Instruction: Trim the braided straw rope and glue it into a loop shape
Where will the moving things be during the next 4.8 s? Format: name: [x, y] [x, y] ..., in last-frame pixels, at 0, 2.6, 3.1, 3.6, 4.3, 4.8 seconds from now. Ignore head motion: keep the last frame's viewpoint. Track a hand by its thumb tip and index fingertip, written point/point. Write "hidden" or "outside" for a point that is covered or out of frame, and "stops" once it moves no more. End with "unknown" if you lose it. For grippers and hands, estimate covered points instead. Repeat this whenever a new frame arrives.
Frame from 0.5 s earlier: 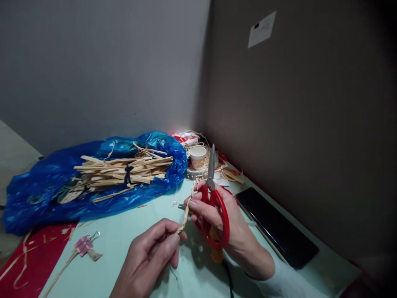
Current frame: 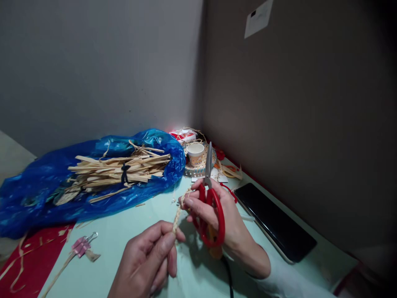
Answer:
red-handled scissors: [208, 190] [212, 185] [212, 185] [213, 182] [184, 211] [183, 214]
braided straw rope: [177, 218] [178, 222] [178, 221] [175, 216] [155, 210] [162, 201]
left hand: [179, 228]/[182, 243] [181, 236]/[185, 225] unknown
right hand: [184, 197]/[194, 189] [193, 187]/[201, 181] [193, 188]/[200, 182] [197, 183]/[202, 181] [192, 214]/[180, 200] [190, 211]/[182, 206]

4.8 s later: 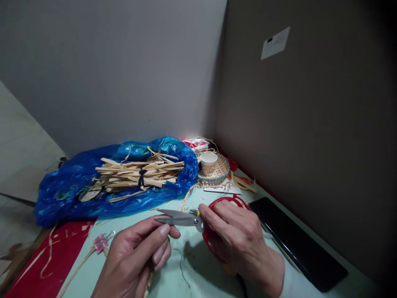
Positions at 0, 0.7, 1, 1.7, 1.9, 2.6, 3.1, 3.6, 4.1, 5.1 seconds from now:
red-handled scissors: [200, 221] [231, 192] [239, 192] [226, 202] [212, 205] [200, 215] [200, 216] [201, 216] [218, 206] [206, 212]
braided straw rope: [183, 205] [191, 218] [193, 219] [190, 218] [186, 221] [171, 206] [171, 206] [168, 211] [181, 215] [181, 215]
left hand: [177, 225]/[177, 225] [184, 227]/[186, 236] [187, 233]/[189, 227] [184, 226]/[187, 233] [185, 225]/[187, 230] [174, 220]/[174, 215] [173, 220]/[172, 220] [171, 219]/[171, 212] [176, 223]/[177, 217] [181, 222]/[183, 216]
right hand: [207, 218]/[199, 213] [213, 192]/[219, 191] [217, 194]/[227, 189] [210, 203]/[216, 191] [209, 214]/[208, 187] [204, 229]/[196, 216] [211, 228]/[197, 215] [208, 220]/[198, 210] [201, 207]/[206, 206] [203, 219]/[202, 205]

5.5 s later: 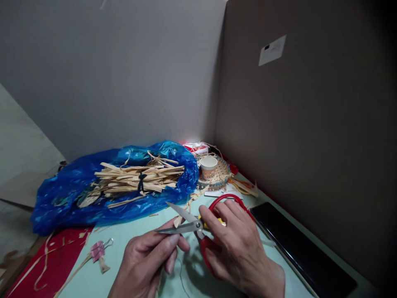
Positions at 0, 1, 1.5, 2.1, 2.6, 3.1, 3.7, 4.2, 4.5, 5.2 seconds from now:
red-handled scissors: [201, 226] [203, 225] [202, 225] [229, 200] [228, 205] [204, 215] [199, 225] [200, 223] [200, 224] [203, 220]
braided straw rope: [180, 222] [179, 223] [177, 224] [186, 220] [198, 231] [176, 218] [177, 221] stops
right hand: [209, 236]/[197, 213] [210, 233]/[200, 213] [209, 223]/[201, 217] [212, 198]/[217, 192] [207, 213]/[214, 197] [202, 232]/[203, 201] [199, 240]/[196, 215] [198, 235]/[197, 213] [198, 236]/[197, 214] [205, 234]/[200, 208]

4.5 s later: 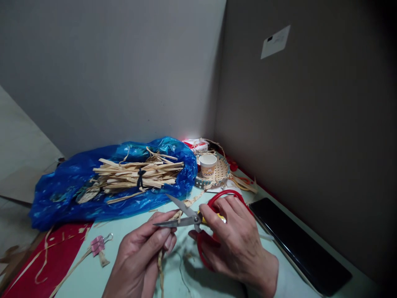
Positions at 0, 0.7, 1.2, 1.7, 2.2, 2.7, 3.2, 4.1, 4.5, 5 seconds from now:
red-handled scissors: [200, 219] [202, 215] [199, 219] [198, 221] [211, 214] [235, 191] [230, 204] [216, 192] [231, 185] [232, 185]
braided straw rope: [177, 215] [179, 215] [175, 219] [174, 219] [180, 214] [201, 228] [205, 259] [181, 244] [211, 224] [212, 216]
left hand: [172, 224]/[171, 212] [179, 230]/[177, 218] [173, 219]/[175, 214] [171, 218]/[168, 212] [173, 221]/[170, 215] [198, 240]/[204, 243] [197, 288]/[212, 283] [127, 246]/[134, 227] [212, 231]/[214, 238] [207, 230]/[204, 225]
right hand: [198, 231]/[197, 209] [205, 228]/[199, 203] [206, 224]/[197, 207] [207, 225]/[197, 213] [207, 214]/[206, 203] [217, 206]/[224, 185] [211, 243]/[213, 198] [204, 211]/[210, 187] [217, 202]/[220, 181] [220, 198]/[221, 179]

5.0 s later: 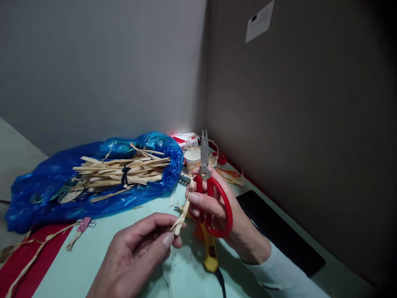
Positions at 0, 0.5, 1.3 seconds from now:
right hand: [189, 195]/[196, 175] [187, 197]/[195, 176] [186, 207]/[196, 175]

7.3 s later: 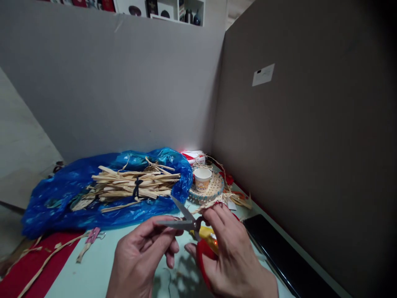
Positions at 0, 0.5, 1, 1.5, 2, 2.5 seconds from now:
red-handled scissors: [198, 225] [202, 221] [208, 215] [210, 214] [209, 212] [221, 195]
braided straw rope: [194, 213] [192, 207] [205, 200] [210, 197] [207, 197] [201, 195]
left hand: [180, 226]/[179, 223] [180, 221]/[178, 215] [190, 209]/[171, 200] [189, 211]/[168, 208] [187, 205]/[164, 206] [190, 211]/[177, 216]
right hand: [194, 244]/[197, 216] [206, 232]/[202, 205] [213, 229]/[211, 199] [213, 227]/[212, 196] [215, 225]/[208, 206] [202, 193]/[204, 189]

